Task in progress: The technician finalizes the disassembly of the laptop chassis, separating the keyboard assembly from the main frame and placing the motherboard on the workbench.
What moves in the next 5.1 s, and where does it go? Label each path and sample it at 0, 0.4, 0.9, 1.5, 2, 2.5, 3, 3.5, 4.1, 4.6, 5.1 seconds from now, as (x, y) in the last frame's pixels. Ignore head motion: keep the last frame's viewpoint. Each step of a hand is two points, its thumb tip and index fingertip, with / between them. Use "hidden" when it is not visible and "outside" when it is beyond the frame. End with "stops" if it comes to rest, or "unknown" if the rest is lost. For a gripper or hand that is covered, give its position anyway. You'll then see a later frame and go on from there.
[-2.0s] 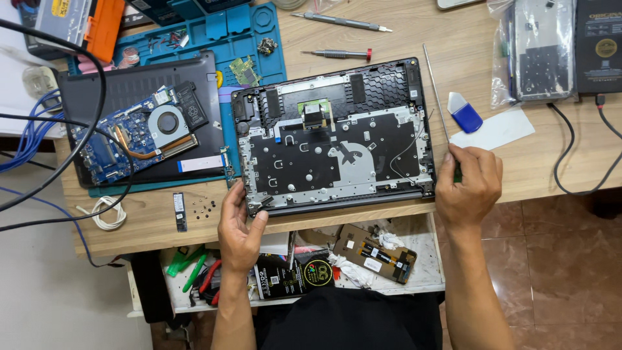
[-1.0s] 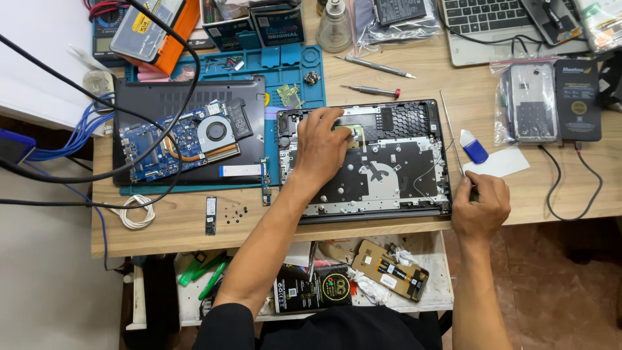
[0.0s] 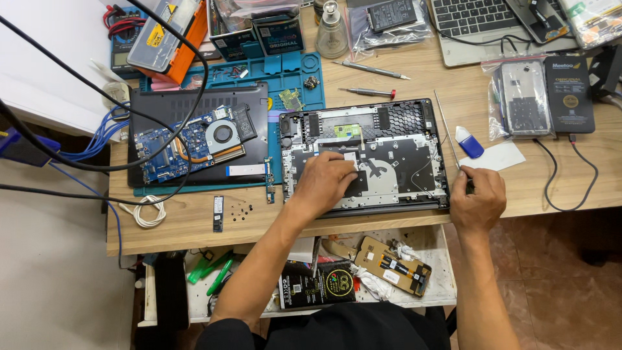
left hand: (352, 175)/(355, 174) (362, 200)/(356, 184) (361, 201)/(356, 181) (360, 201)/(355, 185) (359, 201)/(353, 188) (357, 201)/(351, 189) (350, 195)/(349, 192) (348, 196)/(349, 191) (353, 196)/(351, 190) (352, 197)/(350, 191) (356, 201)/(350, 192)

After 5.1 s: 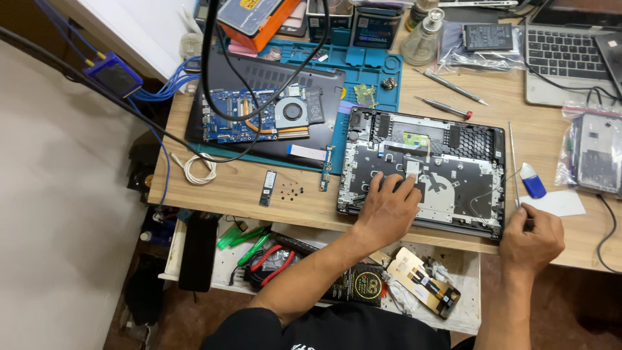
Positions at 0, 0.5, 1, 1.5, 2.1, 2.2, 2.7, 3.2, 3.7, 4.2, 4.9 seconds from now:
black keyboard ribbon cable: (412, 167) (414, 162) (419, 143) stops
left hand: (417, 209)/(413, 198) (417, 210)/(415, 197) (397, 214)/(394, 198) (394, 227)/(384, 199) (391, 225)/(381, 201) (390, 226)/(380, 202) (388, 228)/(385, 199) (385, 228)/(377, 208) (270, 111)/(285, 120) (265, 87)/(271, 86) (273, 91)/(276, 99)
right hand: (525, 211)/(524, 204) (528, 210)/(527, 203) (422, 169)/(427, 147) (288, 142)/(272, 82) (300, 110)/(297, 90) (291, 103)/(291, 97) (264, 134)/(273, 100) (263, 86)/(271, 82) (269, 94)/(269, 89) (274, 139)/(280, 108) (276, 140)/(282, 110)

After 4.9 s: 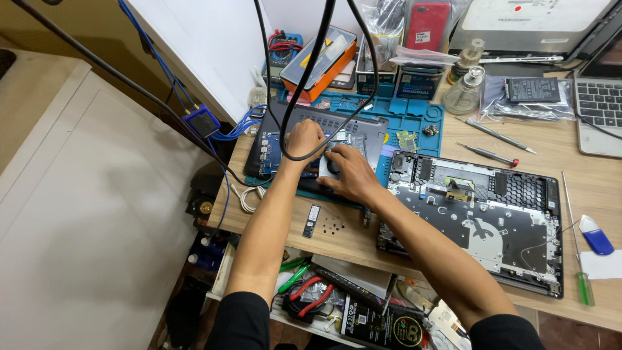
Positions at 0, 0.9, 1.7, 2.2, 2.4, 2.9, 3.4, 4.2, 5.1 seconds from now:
blue motherboard with copper heat pipe: (299, 156) (299, 156) (299, 156) (299, 156) (299, 156) (299, 156) (299, 156) (297, 151) (405, 177)
silver and black cooling fan: (334, 164) (334, 166) (334, 166) (334, 166) (335, 165) (335, 166) (337, 163) (382, 149) (359, 150)
left hand: (319, 137)/(321, 144) (320, 141)/(321, 144) (320, 141)/(320, 145) (320, 142)/(320, 146) (319, 142)/(320, 145) (320, 143)/(320, 146) (321, 136)/(320, 140) (311, 181)/(313, 134) (409, 218)/(416, 147)
right hand: (319, 180)/(326, 154) (318, 181)/(326, 152) (317, 181)/(326, 153) (318, 182)/(326, 153) (317, 181)/(326, 152) (318, 182)/(327, 154) (321, 178)/(328, 150) (364, 162)/(376, 132) (463, 188)/(432, 183)

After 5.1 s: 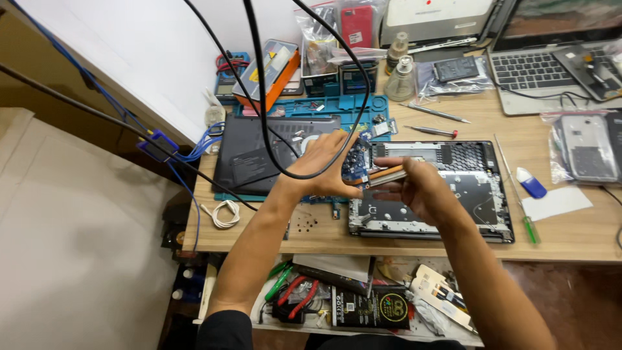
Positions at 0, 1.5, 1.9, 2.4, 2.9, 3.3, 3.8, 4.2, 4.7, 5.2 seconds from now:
blue motherboard with copper heat pipe: (354, 163) (399, 263) (397, 261) stops
left hand: (361, 198)/(356, 134) (358, 239)/(361, 223) (356, 238)/(359, 222) (359, 237)/(362, 220) (360, 237)/(363, 220) (359, 237)/(363, 221) (360, 240)/(363, 222) (360, 239)/(363, 223) (340, 230)/(367, 223) (338, 232)/(364, 229)
right hand: (399, 161)/(377, 164) (472, 295)/(456, 279) (469, 292)/(454, 278) (468, 292)/(455, 278) (469, 292)/(456, 278) (469, 291)/(455, 277) (468, 290)/(455, 275) (468, 289)/(454, 274) stops

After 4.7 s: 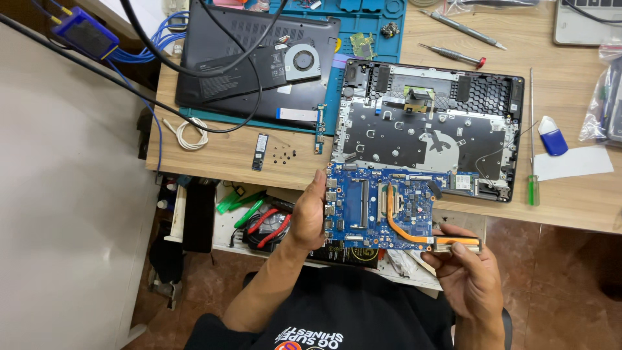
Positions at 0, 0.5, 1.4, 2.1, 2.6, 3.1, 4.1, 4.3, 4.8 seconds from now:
blue motherboard with copper heat pipe: (384, 207) (384, 206) (375, 211) (376, 211) (389, 203) (388, 203) (375, 195) (371, 197) (373, 201)
left hand: (321, 171)/(356, 165) (319, 171)/(351, 171) (345, 183)/(344, 178) (347, 185)/(346, 180) (331, 174)/(352, 159) (332, 173)/(350, 157) (329, 175)/(331, 141) (330, 177)/(332, 145) (332, 176)/(340, 147)
right hand: (455, 244)/(443, 227) (456, 244)/(444, 226) (443, 247)/(437, 231) (445, 248)/(439, 231) (458, 241)/(449, 226) (457, 240)/(448, 225) (423, 261)/(452, 190) (398, 270)/(419, 182) (388, 262)/(406, 178)

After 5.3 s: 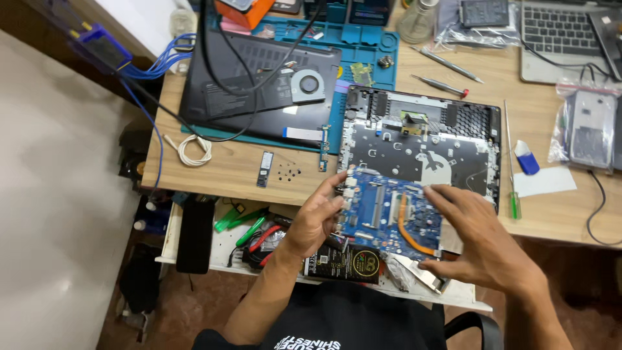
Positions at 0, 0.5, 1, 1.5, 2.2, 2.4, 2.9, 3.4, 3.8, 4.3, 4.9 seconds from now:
blue motherboard with copper heat pipe: (397, 216) (352, 115) (257, 82) (253, 88) stops
left hand: (342, 199)/(349, 174) (305, 222)/(309, 234) (278, 225)/(285, 226) (288, 226)/(296, 226) (350, 211)/(353, 196) (356, 210)/(351, 192) (359, 211)/(345, 187) (356, 210)/(341, 182) (349, 207)/(340, 186) (342, 206)/(336, 188) (342, 202)/(341, 184)
right hand: (421, 266)/(424, 189) (368, 161)/(364, 87) (266, 119)/(257, 57) (300, 127)/(290, 80) (530, 204)/(529, 198) (525, 201)/(527, 197) (538, 203)/(538, 198) (541, 206)/(540, 201) (525, 216)/(523, 211) (501, 220)/(500, 213) (505, 224)/(504, 216)

